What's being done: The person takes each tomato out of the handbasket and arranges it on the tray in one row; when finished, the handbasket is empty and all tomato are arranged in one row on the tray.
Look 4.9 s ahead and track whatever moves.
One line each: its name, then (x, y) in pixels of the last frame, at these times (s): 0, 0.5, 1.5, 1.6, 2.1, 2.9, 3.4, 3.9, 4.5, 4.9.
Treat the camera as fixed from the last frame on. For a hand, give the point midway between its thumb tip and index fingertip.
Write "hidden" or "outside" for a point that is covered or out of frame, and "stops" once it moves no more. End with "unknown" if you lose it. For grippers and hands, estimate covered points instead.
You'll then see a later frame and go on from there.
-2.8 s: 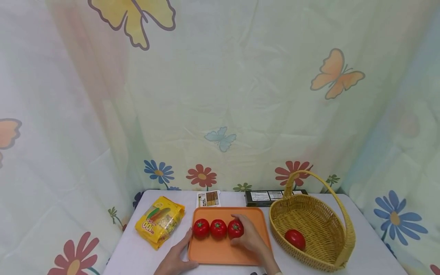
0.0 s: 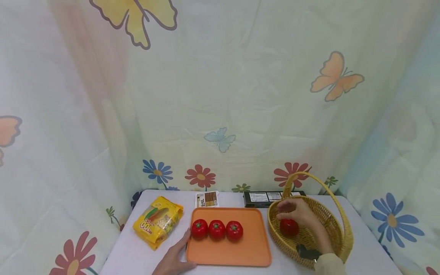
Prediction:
red tomato: (289, 227) (289, 228) (289, 227) (289, 228) (288, 225) (284, 218) (275, 217) (265, 209) (256, 212) (253, 216)
right hand: (287, 211) (287, 216) (290, 222) (290, 223) (291, 220) (290, 213) (282, 210) (273, 204) (263, 210) (259, 216)

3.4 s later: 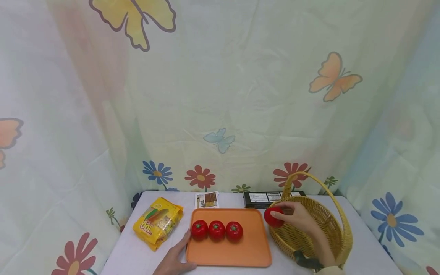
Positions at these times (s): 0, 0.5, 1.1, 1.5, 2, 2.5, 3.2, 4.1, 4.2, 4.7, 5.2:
red tomato: (274, 217) (265, 210) (255, 212) (252, 216) (251, 224) (250, 226) (252, 229) stops
right hand: (282, 210) (272, 205) (263, 210) (259, 216) (255, 223) (254, 226) (256, 227) stops

